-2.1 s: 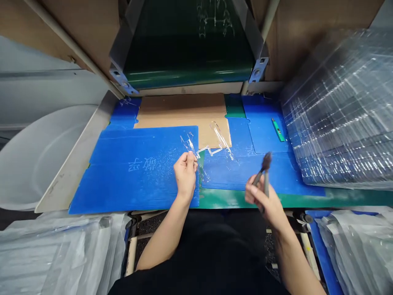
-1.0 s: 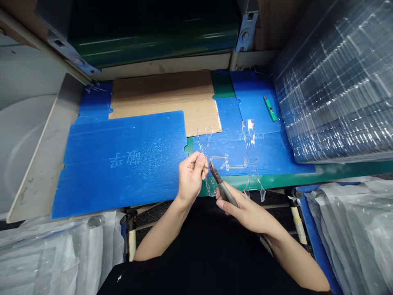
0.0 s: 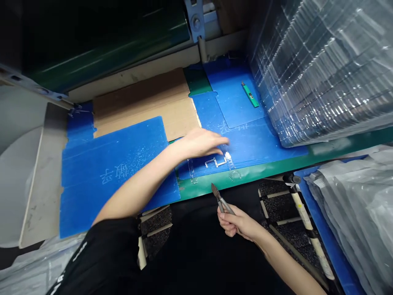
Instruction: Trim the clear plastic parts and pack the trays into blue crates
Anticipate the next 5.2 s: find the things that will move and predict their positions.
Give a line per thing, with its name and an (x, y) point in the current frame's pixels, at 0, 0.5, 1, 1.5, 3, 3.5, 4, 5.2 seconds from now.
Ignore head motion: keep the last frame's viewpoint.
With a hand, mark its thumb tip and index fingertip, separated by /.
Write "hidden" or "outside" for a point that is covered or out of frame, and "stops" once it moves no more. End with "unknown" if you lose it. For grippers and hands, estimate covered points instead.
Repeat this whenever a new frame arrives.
brown-handled cutting pliers: (222, 202) (222, 192) (200, 192) (202, 189) (230, 188) (208, 115) (209, 111) (209, 111)
green utility knife: (250, 94) (250, 94) (250, 94) (250, 94) (250, 94) (250, 94) hidden (208, 187)
clear plastic part: (230, 161) (207, 146) (194, 168) (197, 169) hidden (176, 171) (174, 166) (163, 188)
clear zigzag plastic runner: (216, 162) (224, 148) (212, 165) (215, 166) (192, 132) hidden hidden hidden
left hand: (221, 155)/(221, 147) (212, 149)/(201, 157) (192, 169)/(191, 177) (196, 171)/(193, 179) (192, 149)/(195, 153) (95, 152)/(92, 157) (177, 160)/(176, 166) (184, 190)/(184, 189)
right hand: (217, 216)/(224, 217) (215, 205)/(219, 207) (200, 205)/(205, 204) (203, 205)/(209, 208) (230, 198)/(237, 200) (211, 124)/(217, 117) (242, 91)/(243, 90) (209, 193)/(201, 181)

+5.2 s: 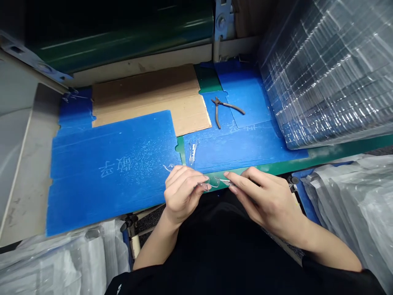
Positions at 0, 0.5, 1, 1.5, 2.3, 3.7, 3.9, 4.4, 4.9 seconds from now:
green utility knife: (228, 182) (232, 184) (238, 179) (231, 195) (232, 183) (265, 180) (247, 193) (259, 183) (238, 185)
clear plastic part: (193, 179) (196, 182) (207, 191) (213, 192) (216, 186) (212, 182) (202, 173) (219, 172) (201, 183)
left hand: (209, 183)/(208, 182) (212, 189)/(210, 186) (200, 188)/(211, 192) (205, 191)/(212, 198) (207, 189)/(214, 194) (207, 167)/(203, 154) (199, 156)/(190, 142) (213, 178)/(189, 166) (215, 193)/(212, 189)
right hand: (234, 187)/(226, 175) (235, 185)/(226, 176) (237, 185)/(226, 173) (232, 198)/(218, 181) (232, 189)/(219, 180) (236, 177)/(238, 185) (229, 187)/(228, 200) (238, 179)/(236, 179) (236, 189)/(229, 185)

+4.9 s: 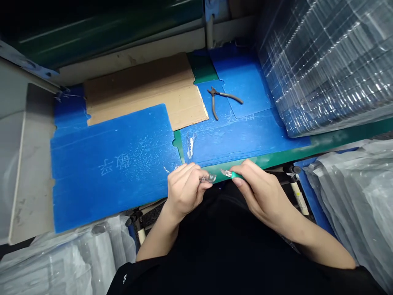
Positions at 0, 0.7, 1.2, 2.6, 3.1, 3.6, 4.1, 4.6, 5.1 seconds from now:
green utility knife: (233, 175) (232, 185) (237, 168) outside outside (356, 190) (242, 185) (239, 190) (241, 177)
clear plastic part: (190, 148) (190, 148) (190, 148) hidden hidden (207, 161) (196, 175) (193, 178) (197, 183)
clear plastic part: (195, 175) (192, 176) (200, 183) hidden hidden hidden hidden hidden hidden
left hand: (211, 184)/(209, 181) (210, 185)/(204, 182) (223, 195)/(213, 190) unknown
right hand: (233, 179)/(226, 176) (235, 187)/(231, 187) (241, 173)/(238, 173) outside outside (322, 192)/(311, 183) (245, 191)/(236, 181) (241, 194)/(232, 182) (243, 181)/(235, 172)

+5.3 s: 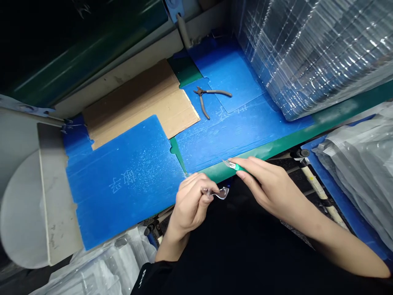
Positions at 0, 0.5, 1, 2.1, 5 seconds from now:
green utility knife: (236, 167) (231, 191) (234, 198) (234, 200) (202, 122)
clear plastic part: (209, 189) (213, 193) (220, 199) (220, 200) hidden
left hand: (211, 198)/(218, 196) (208, 196)/(222, 202) (216, 201)/(222, 207) (214, 202)/(223, 208) unknown
right hand: (239, 173)/(228, 162) (241, 194)/(224, 172) (250, 200)/(227, 181) (248, 202)/(226, 183) (201, 127)/(199, 125)

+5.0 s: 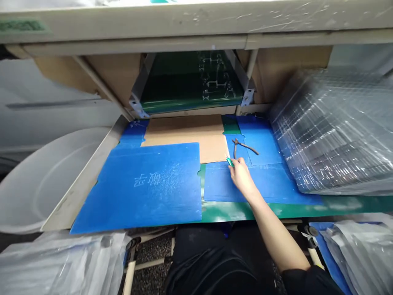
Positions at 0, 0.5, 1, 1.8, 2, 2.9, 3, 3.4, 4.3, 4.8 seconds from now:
brown-handled cutting pliers: (241, 147) (241, 147) (261, 173) (233, 206) (232, 206) (231, 204) (232, 202) (247, 225) (236, 211) (236, 210)
green utility knife: (230, 162) (269, 149) stops
clear plastic part: (206, 88) (206, 88) (210, 90) (221, 185) (218, 184) (221, 189) (223, 191) (221, 180) stops
clear plastic part: (228, 87) (228, 87) (235, 91) (252, 180) (250, 179) (253, 188) (250, 184) (248, 187) (228, 190) (226, 190)
clear zigzag plastic runner: (217, 84) (217, 84) (223, 86) (236, 185) (235, 183) (235, 187) (235, 184) (236, 187) (242, 191) (241, 191)
right hand: (231, 166)/(229, 164) (244, 149)/(252, 139) (254, 178)/(252, 176) (229, 216)/(229, 219) (228, 218)/(229, 222) (226, 213)/(232, 219) (226, 210)/(234, 216) (243, 230)/(248, 238) (231, 220)/(235, 225) (229, 219)/(233, 225)

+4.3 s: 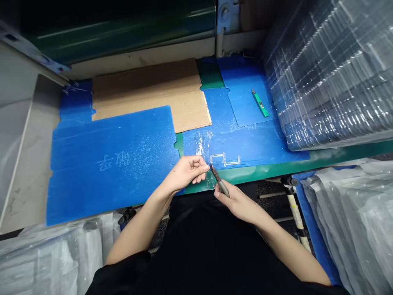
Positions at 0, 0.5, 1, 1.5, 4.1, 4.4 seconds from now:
brown-handled cutting pliers: (219, 181) (218, 180) (222, 179) (228, 179) (232, 112) (232, 112)
green utility knife: (260, 103) (260, 103) (260, 103) (260, 103) hidden (241, 171)
clear plastic part: (209, 161) (207, 161) (211, 161) (216, 162) hidden (196, 164)
left hand: (215, 169)/(205, 173) (213, 169)/(204, 173) (216, 167)/(208, 172) (224, 165)/(214, 172) (200, 158)/(199, 156) (196, 169)/(201, 165)
right hand: (214, 191)/(218, 195) (211, 191)/(215, 195) (215, 188)/(218, 192) (222, 187)/(228, 192) unknown

